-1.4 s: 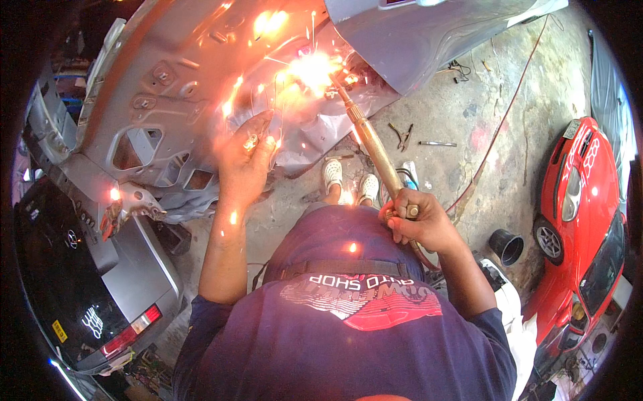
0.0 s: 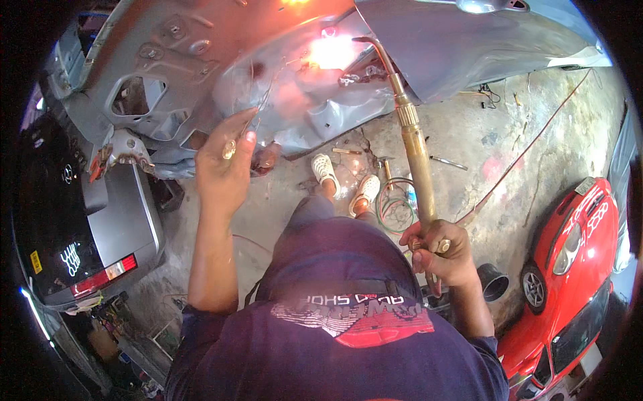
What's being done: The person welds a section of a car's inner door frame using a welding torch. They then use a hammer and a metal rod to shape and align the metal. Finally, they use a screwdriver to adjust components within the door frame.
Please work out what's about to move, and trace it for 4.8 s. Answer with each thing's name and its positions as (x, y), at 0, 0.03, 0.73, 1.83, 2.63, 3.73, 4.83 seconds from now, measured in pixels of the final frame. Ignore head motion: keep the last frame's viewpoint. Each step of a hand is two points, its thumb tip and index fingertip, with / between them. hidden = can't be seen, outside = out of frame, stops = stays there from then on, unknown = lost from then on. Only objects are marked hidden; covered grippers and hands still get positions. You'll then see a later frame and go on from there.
brass welding torch: (416, 153) (416, 154) (402, 143) (431, 257) (433, 265) (429, 263) (476, 224)
thin bent filler wire: (263, 102) (264, 103) (266, 93) outside outside hidden hidden
silver-blue car door: (457, 40) (457, 40) (457, 40) (457, 40) (541, 79) (557, 143) (599, 221)
left hand: (249, 133)/(249, 115) (252, 131)/(252, 115) (253, 120)/(253, 104) (284, 48)/(307, 34) (452, 33)/(467, 11) (583, 196)/(569, 154) (478, 238)/(464, 229)
right hand: (415, 254)/(433, 256) (416, 252)/(433, 253) (402, 238)/(416, 235) (412, 276)/(414, 274) (419, 280)/(420, 279) (415, 273)/(414, 271) (443, 272)/(459, 253)

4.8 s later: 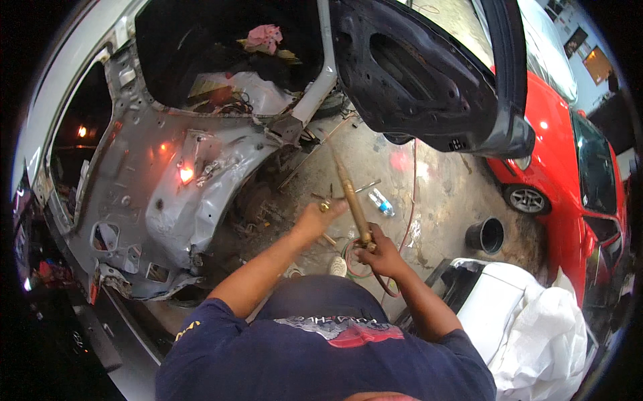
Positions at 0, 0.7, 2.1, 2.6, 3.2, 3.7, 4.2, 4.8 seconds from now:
brass welding torch: (353, 200) (304, 220) (312, 237) (311, 242) (303, 230) (300, 223) stops
silver-blue car door: (427, 80) (370, 69) hidden hidden (331, 159) (299, 154) stops
plastic water bottle with blue label: (382, 203) (382, 203) (382, 203) (382, 203) (382, 203) (382, 203) (350, 202) (239, 218)
left hand: (342, 205)/(337, 211) (299, 236)/(294, 228) (307, 238)/(306, 237) (302, 244)/(299, 238) (300, 237)/(297, 236) (297, 234)/(297, 231) (300, 248)/(298, 244) (316, 244)/(317, 243)
right hand: (356, 254)/(362, 231) (427, 109)/(424, 89) unknown

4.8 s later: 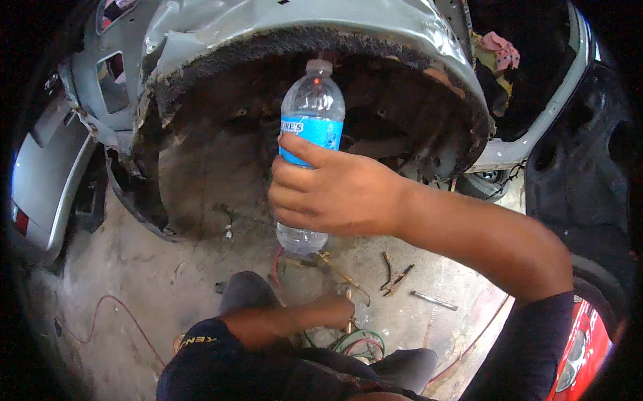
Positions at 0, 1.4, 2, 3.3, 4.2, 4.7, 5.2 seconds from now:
silver-blue car door: (583, 170) (583, 170) (583, 170) (583, 170) (535, 238) (548, 238) (561, 238)
plastic water bottle with blue label: (309, 150) (350, 199) (355, 252) (336, 235) (331, 239) stops
long rusty metal bar: (427, 214) (427, 214) (427, 214) (427, 214) (427, 214) (435, 216) (479, 223)
left hand: (339, 321)/(339, 319) (341, 250)/(352, 253) (345, 268)/(341, 259) (343, 244)/(338, 243) (320, 165)/(338, 156) (316, 171)/(340, 163) (317, 176)/(334, 166)
right hand: (311, 216)/(298, 209) (347, 255)/(340, 247) (462, 195)/(465, 191) (490, 160)/(524, 147) (531, 280)/(542, 281) (355, 218)/(360, 209) (421, 258)/(426, 245)

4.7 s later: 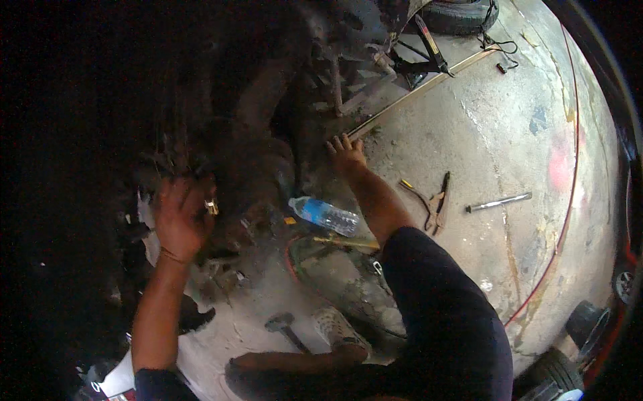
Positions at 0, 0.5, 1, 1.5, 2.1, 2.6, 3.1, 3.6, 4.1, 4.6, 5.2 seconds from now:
long rusty metal bar: (422, 90) (517, 139) hidden hidden hidden hidden hidden hidden hidden (603, 131) hidden
left hand: (201, 217)/(205, 186) (212, 213)/(212, 188) (222, 203)/(222, 184) (220, 199)/(216, 174) (215, 199)/(210, 176) (219, 196)/(212, 175) (221, 198)/(217, 176) (219, 197)/(215, 174) (221, 196)/(215, 173) (219, 194)/(213, 172) (215, 197)/(209, 174)
right hand: (333, 163)/(330, 147) (433, 219)/(428, 194) unknown

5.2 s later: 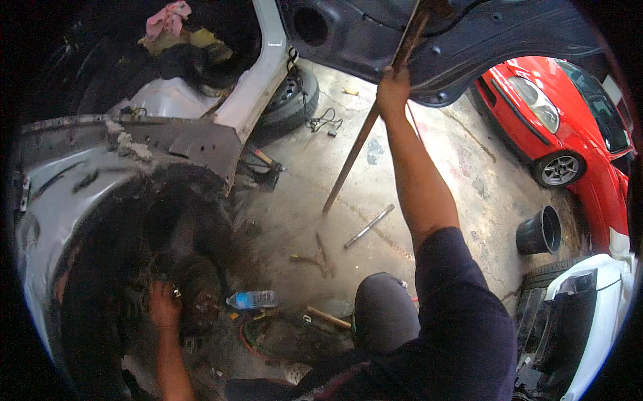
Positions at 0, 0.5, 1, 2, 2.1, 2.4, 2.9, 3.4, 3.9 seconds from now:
long rusty metal bar: (375, 112) (358, 102) (348, 105) (339, 103) (341, 103) (346, 102) (348, 103) (356, 101) (352, 105)
right hand: (388, 69)/(392, 70) (361, 59)/(366, 60) (351, 52)/(354, 54) (336, 51)/(343, 60) (335, 51)/(342, 59) (343, 56)/(344, 62) (347, 54)/(352, 59) (353, 55)/(362, 61) (346, 60)/(353, 64)

